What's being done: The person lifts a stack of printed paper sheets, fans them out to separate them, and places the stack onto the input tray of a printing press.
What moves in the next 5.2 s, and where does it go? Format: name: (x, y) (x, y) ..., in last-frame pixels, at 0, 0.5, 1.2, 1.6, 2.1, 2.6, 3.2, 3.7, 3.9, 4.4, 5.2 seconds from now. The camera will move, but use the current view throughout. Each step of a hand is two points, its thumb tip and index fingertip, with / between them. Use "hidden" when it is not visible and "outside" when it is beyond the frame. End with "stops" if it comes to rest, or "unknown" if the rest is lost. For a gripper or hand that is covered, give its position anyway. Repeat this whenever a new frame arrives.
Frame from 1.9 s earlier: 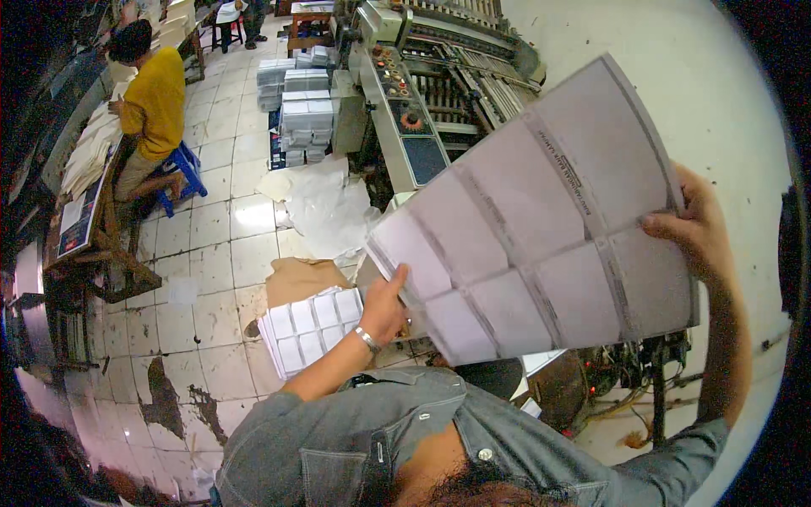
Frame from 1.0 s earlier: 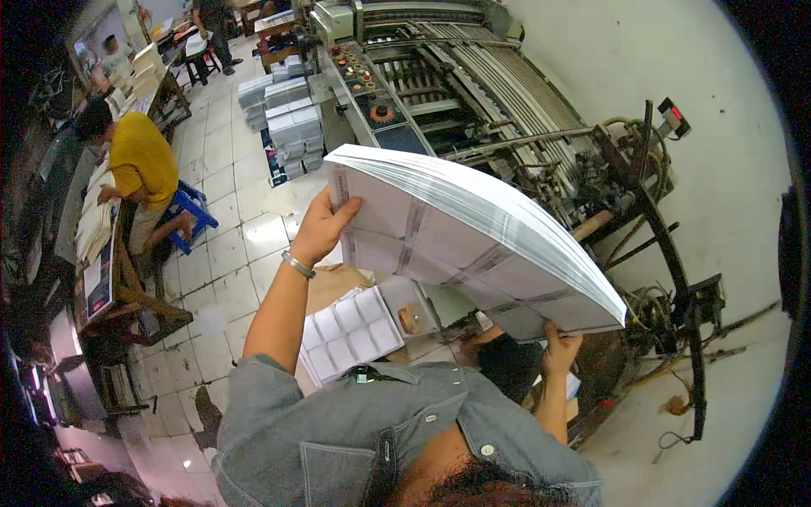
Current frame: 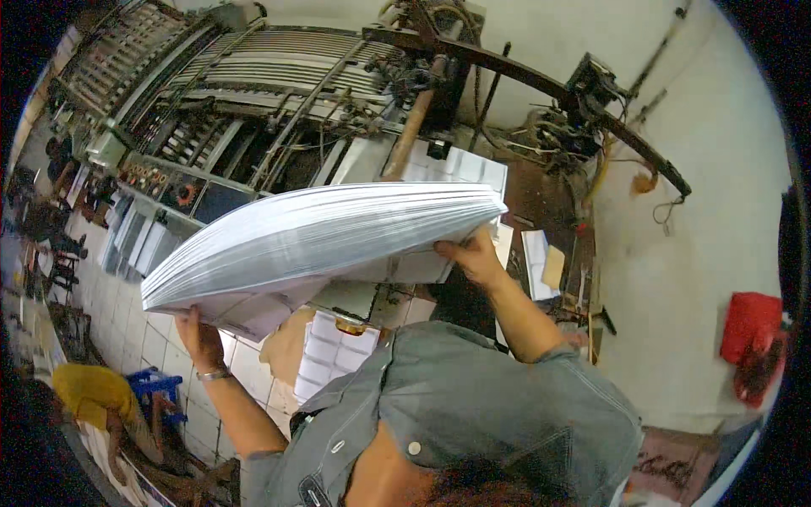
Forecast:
stack of printed paper sheets: (327, 253) (327, 246) (324, 234) (329, 239) (331, 245) (343, 231) (334, 239) (322, 249) (325, 223) (333, 249) (331, 255)
left hand: (191, 309)/(187, 288) (212, 290)/(209, 276) (223, 270)/(215, 254) (228, 273)/(216, 253) (232, 277)/(220, 258) (206, 273)/(110, 285) (225, 268)/(215, 229) (204, 283)/(201, 283) (190, 249)/(186, 252) (219, 274)/(206, 258) (202, 289)/(196, 268)
right hand: (443, 248)/(450, 214) (470, 230)/(477, 210) (458, 232)/(471, 204) (465, 239)/(477, 208) (459, 249)/(475, 210) (459, 248)/(476, 212) (461, 248)/(481, 220) (435, 235)/(452, 210) (444, 214)/(463, 190) (463, 244)/(470, 227) (464, 247)/(477, 214)

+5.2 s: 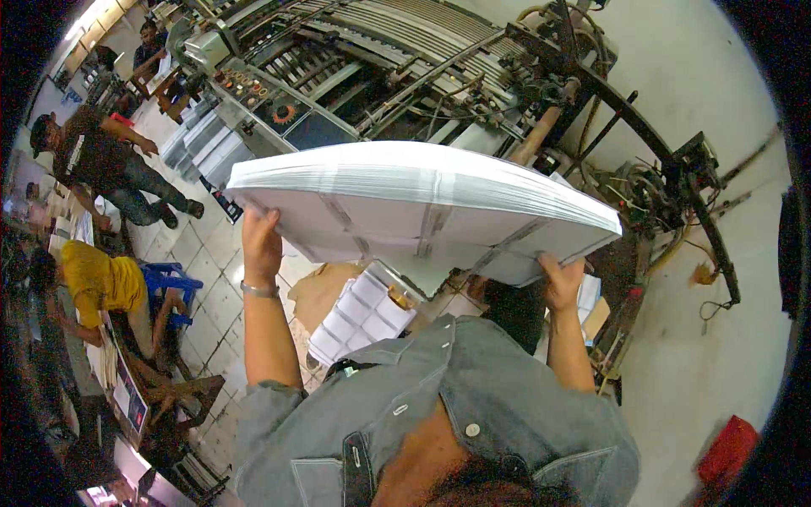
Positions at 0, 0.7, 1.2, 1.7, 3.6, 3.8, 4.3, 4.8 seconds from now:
stack of printed paper sheets: (421, 222) (432, 210) (438, 219) (429, 209) (421, 224) (427, 228) stops
left hand: (272, 213)/(271, 190) (301, 214)/(297, 191) (288, 209)/(283, 191) (307, 214)/(297, 191) (317, 232)/(307, 214) (312, 234)/(301, 221) (314, 233)/(297, 216) (295, 235)/(277, 208)
right hand: (542, 259)/(562, 233) (539, 263)/(563, 239) (536, 256)/(559, 235) (539, 255)/(562, 230) (545, 259)/(573, 232) (545, 257)/(575, 236) (543, 263)/(569, 236) (556, 269)/(576, 252)

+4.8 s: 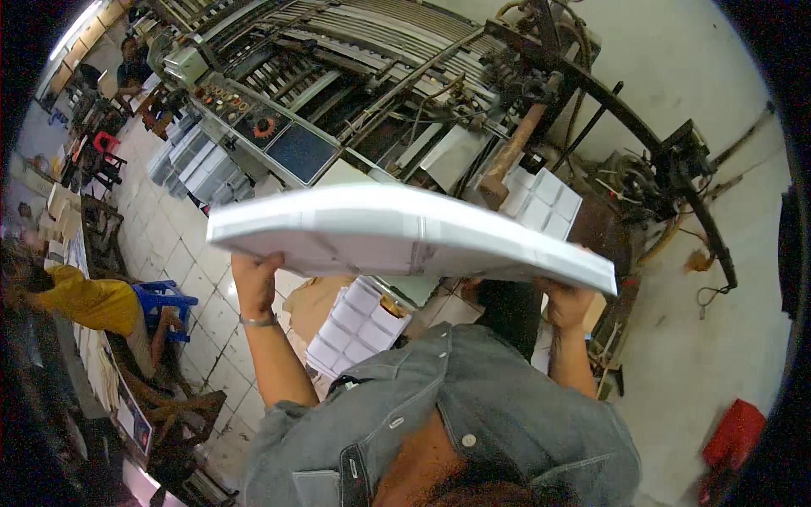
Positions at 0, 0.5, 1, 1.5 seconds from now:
stack of printed paper sheets: (412, 241) (411, 306) (469, 161) (439, 196)
left hand: (279, 253)/(260, 227) (238, 305)/(244, 298) (315, 129)/(309, 124) (296, 203)/(276, 191)
right hand: (545, 272)/(566, 252) (567, 322)/(560, 321) (614, 239)/(639, 223) (576, 266)/(626, 236)

